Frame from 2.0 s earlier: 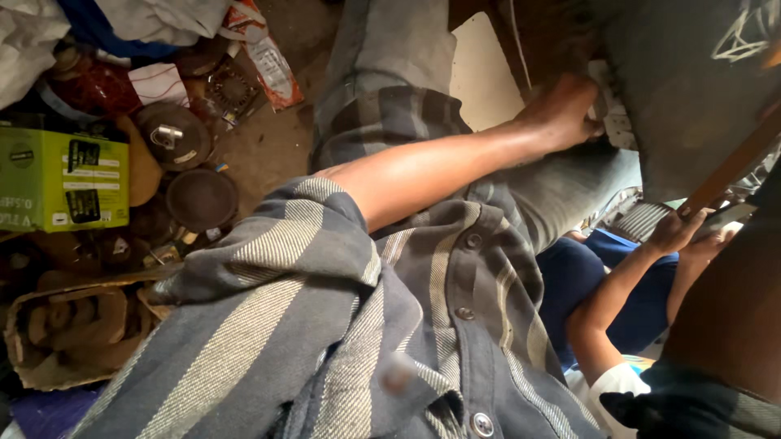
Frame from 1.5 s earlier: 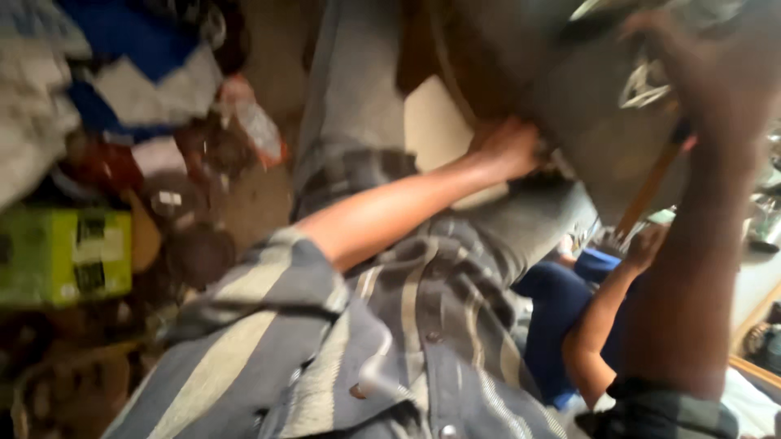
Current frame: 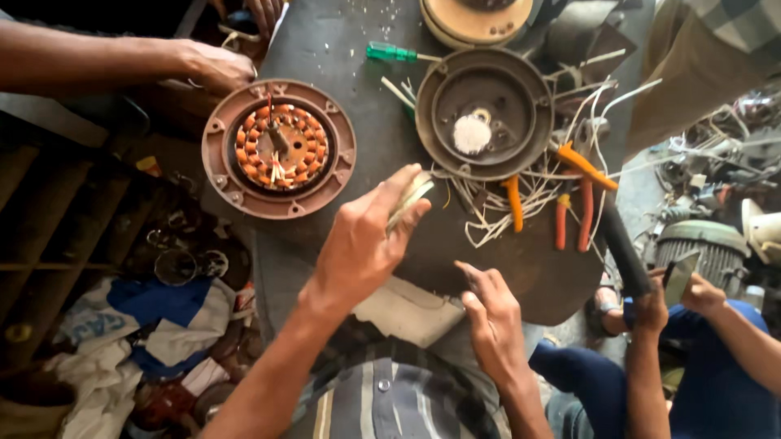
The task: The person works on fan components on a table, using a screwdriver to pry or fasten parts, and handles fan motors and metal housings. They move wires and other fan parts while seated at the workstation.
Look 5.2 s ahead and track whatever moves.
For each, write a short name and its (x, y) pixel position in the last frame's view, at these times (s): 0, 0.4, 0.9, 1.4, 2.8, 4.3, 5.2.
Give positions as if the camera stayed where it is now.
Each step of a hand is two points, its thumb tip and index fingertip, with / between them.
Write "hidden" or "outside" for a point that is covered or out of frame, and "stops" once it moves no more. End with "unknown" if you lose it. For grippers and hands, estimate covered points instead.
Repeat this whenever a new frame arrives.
round metal fan rotor ring: (410, 200) (430, 190) (428, 192) (417, 195) (426, 188) (426, 192) (423, 200)
orange hacksaw blade: (458, 298) (444, 260) (461, 345) (453, 339) (449, 351) (451, 366) (449, 371)
left hand: (426, 206)/(414, 165) (418, 213)/(430, 180) (407, 209)/(427, 187) (406, 215)/(428, 192) (410, 212)/(429, 191) (413, 212)/(434, 188) (413, 212)/(435, 189)
right hand: (469, 292)/(461, 265) (435, 262)/(445, 238) (413, 241)/(419, 222) (412, 236)/(420, 224) (406, 238)/(414, 228) stops

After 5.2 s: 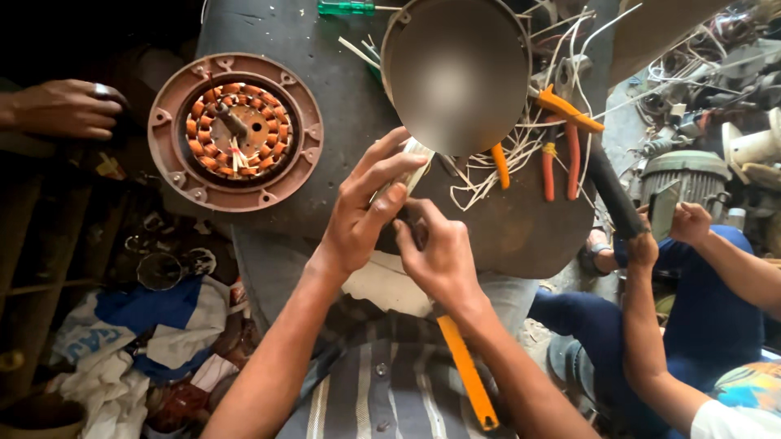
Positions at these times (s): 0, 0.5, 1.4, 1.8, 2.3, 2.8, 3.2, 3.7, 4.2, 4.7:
round metal fan rotor ring: (409, 171) (409, 164) (401, 183) (408, 173) (419, 160) (418, 162) (424, 143) stops
orange hacksaw blade: (456, 344) (452, 325) hidden hidden (464, 329) (459, 310) (460, 318) (465, 300) (462, 320) (458, 309)
left hand: (399, 186)/(420, 156) (402, 186)/(422, 155) (379, 184)/(404, 158) (389, 186)/(406, 162) (407, 182)/(427, 155) (404, 184)/(424, 154) (405, 181)/(423, 155) (404, 175)/(421, 152) (403, 168)/(421, 144) (405, 158)/(423, 140)
right hand: (400, 214)/(408, 198) (401, 212)/(409, 199) (394, 222)/(399, 200) (407, 221)/(411, 199) (408, 208)/(416, 197) (408, 202)/(417, 193) (410, 196)/(413, 181) stops

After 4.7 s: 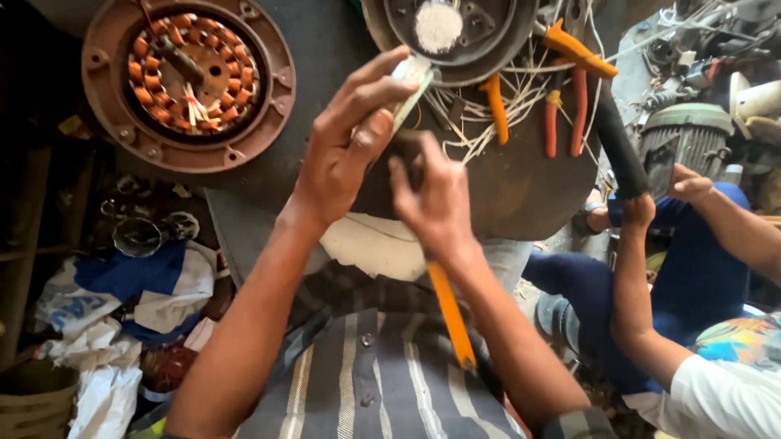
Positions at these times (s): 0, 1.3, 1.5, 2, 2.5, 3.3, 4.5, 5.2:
orange hacksaw blade: (443, 288) (431, 285) (435, 276) (440, 285) (428, 275) (427, 263) (424, 262) (422, 273)
right hand: (391, 167)/(399, 144) (390, 158)/(400, 144) (391, 162)/(402, 149) (390, 157)/(399, 142) (394, 151)/(402, 136) stops

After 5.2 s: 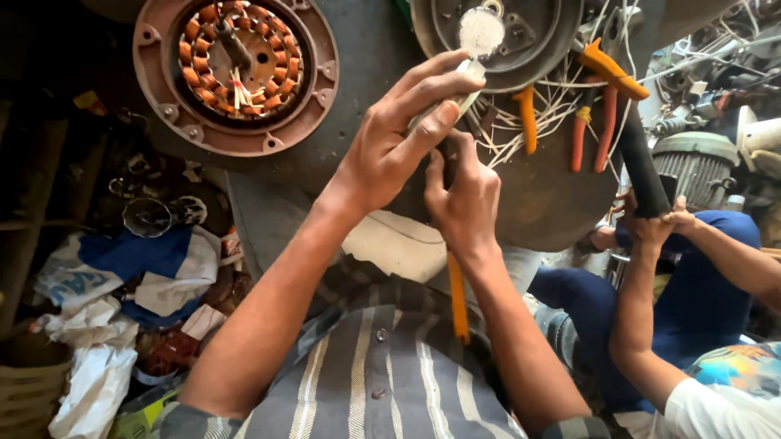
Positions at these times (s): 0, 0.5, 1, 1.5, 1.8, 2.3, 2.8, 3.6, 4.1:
round metal fan rotor ring: (459, 93) (461, 85) (454, 95) (440, 108) (450, 106) (446, 106) (443, 110) (451, 116) (450, 118)
orange hacksaw blade: (455, 268) (466, 271) (478, 276) (477, 273) (468, 278) (465, 281) (462, 299) (461, 288) (471, 291)
left hand: (448, 109)/(471, 80) (442, 113)/(465, 87) (430, 148)/(449, 117) (451, 121)/(444, 70) (433, 135)/(451, 102) (432, 128)/(453, 105) (436, 129)/(455, 103) (442, 130)/(459, 104) (445, 127)/(463, 102)
right hand: (439, 144)/(449, 125) (432, 151)/(444, 135) (429, 159)/(439, 138) (433, 159)/(453, 135) (437, 160)/(452, 136) (427, 157)/(435, 142) stops

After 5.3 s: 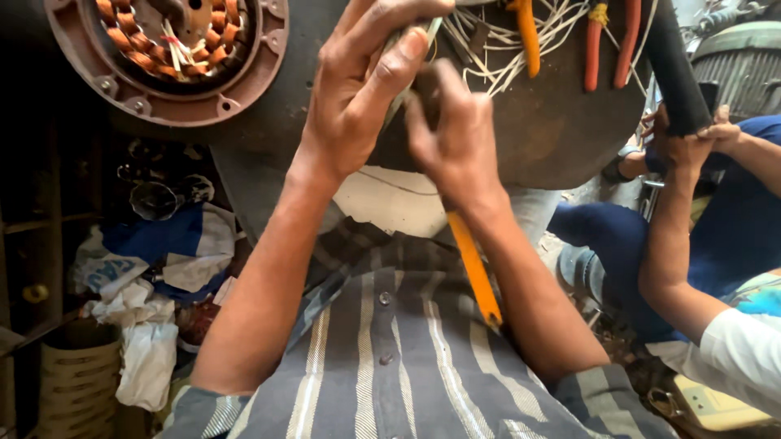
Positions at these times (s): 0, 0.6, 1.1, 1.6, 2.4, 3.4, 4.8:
round metal fan rotor ring: (415, 49) (413, 52) (395, 45) (412, 33) (405, 19) (412, 19) (424, 7)
orange hacksaw blade: (466, 246) (463, 246) (469, 247) (465, 250) (452, 247) (453, 260) (454, 251)
left hand: (414, 41)/(435, 20) (415, 40)/(434, 22) (389, 55)/(407, 25) (403, 47)/(419, 20) (404, 38)/(428, 9) (408, 29)/(431, 3) (406, 37)/(435, 13)

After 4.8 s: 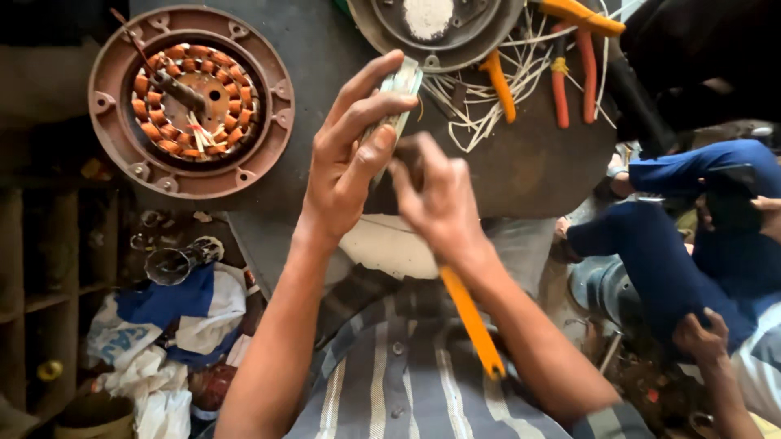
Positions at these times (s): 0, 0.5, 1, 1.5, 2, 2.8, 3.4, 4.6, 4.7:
round metal fan rotor ring: (397, 107) (397, 97) (394, 101) (392, 100) (393, 101) (383, 134) (407, 126) (409, 142) (409, 144)
orange hacksaw blade: (460, 296) (467, 287) (466, 311) (467, 292) (477, 303) (493, 282) (505, 266) (496, 303) (495, 294)
left hand: (386, 133)/(406, 109) (383, 139)/(404, 113) (382, 139)/(401, 113) (383, 137)/(400, 114) (384, 134)/(402, 110) (387, 152)/(376, 123) (385, 145)/(408, 121) (393, 155)/(415, 127) (394, 156)/(416, 129)
right hand: (393, 168)/(398, 153) (393, 162)/(400, 149) (391, 167)/(396, 155) (391, 166)/(397, 153) (396, 169)/(399, 153) (419, 164)/(426, 159) (401, 166)/(405, 162) (397, 182)/(394, 180) (399, 179)/(396, 174)

